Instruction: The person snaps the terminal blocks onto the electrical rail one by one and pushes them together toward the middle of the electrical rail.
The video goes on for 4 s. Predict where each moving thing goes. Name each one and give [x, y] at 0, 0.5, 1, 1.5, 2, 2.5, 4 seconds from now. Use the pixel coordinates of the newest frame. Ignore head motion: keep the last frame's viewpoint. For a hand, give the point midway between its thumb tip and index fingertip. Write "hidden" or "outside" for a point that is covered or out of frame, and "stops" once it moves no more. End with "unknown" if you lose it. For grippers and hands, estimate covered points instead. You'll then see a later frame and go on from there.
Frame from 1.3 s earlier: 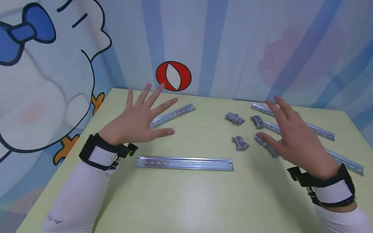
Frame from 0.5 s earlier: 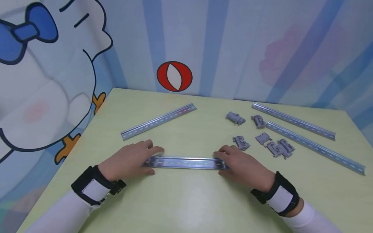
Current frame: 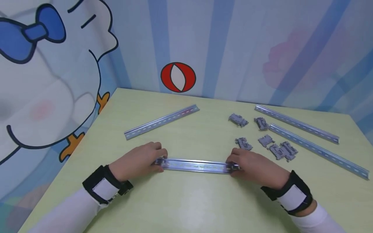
short slotted metal rail: [197, 166] [220, 166] [223, 165] [222, 165] [222, 165] [222, 164] hidden
gray terminal block: [244, 143] [244, 143] [244, 143] [243, 142] [242, 142] [249, 144] [266, 165]
left hand: [166, 161] [187, 161] [195, 165] [193, 181] unknown
right hand: [226, 166] [249, 167] [245, 148] [239, 144] [238, 143] [245, 141] [260, 162]

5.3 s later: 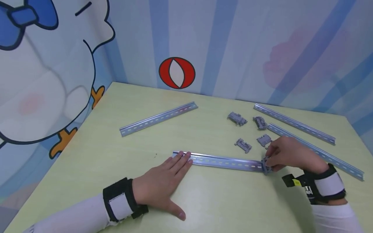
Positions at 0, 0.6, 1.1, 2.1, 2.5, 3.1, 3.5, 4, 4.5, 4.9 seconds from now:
gray terminal block: [266, 166] [262, 165] [258, 164] [243, 162] [237, 161] [225, 160] [219, 160] [217, 160] [215, 156] [215, 156]
right hand: [258, 158] [259, 157] [254, 157] [240, 155] [234, 154] [223, 153] [217, 152] [215, 152] [235, 137] [239, 142]

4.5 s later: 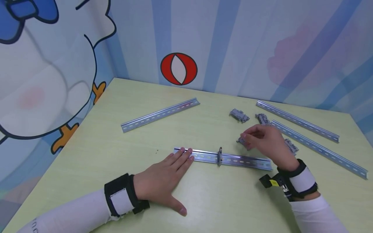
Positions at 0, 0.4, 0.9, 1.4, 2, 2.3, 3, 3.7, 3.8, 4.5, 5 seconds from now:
short slotted metal rail: [222, 159] hidden hidden hidden [217, 150] hidden hidden hidden hidden hidden hidden
gray terminal block: [242, 141] [245, 142] [246, 141] [248, 141] [263, 151] [262, 152] [260, 151] stops
right hand: [237, 135] [241, 139] [241, 140] [244, 137] [257, 143] [256, 147] [258, 146] [252, 144] stops

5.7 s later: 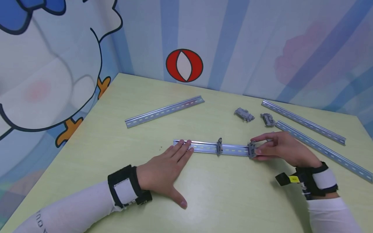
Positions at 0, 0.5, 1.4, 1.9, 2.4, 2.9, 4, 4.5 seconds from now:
gray terminal block: [252, 150] [243, 149] [230, 147] [223, 147] stops
right hand: [249, 143] [240, 143] [228, 143] [223, 144] [220, 145] [224, 141] [273, 135] [275, 148]

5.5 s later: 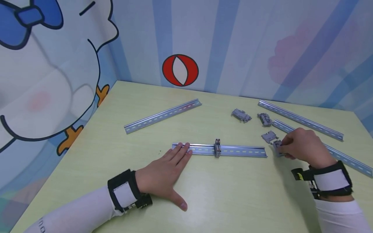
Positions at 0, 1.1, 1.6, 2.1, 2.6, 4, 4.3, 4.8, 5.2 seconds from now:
gray terminal block: [278, 148] [262, 150] [262, 148] [262, 151] [260, 150] [231, 148] [225, 148] [221, 148] [221, 148]
right hand: [271, 148] [257, 144] [256, 145] [259, 143] [255, 144] [229, 144] [224, 144] [219, 145] [218, 145]

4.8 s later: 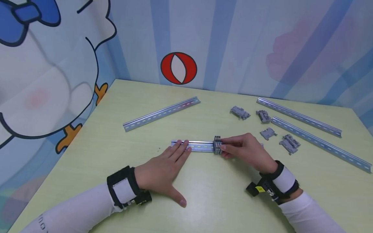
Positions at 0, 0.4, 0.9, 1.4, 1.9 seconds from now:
short slotted metal rail: hidden hidden [212, 141] [198, 129] [197, 126]
gray terminal block: [220, 145] [219, 145] [199, 125] stops
right hand: [217, 143] [217, 142] [233, 138] [231, 135] [228, 130]

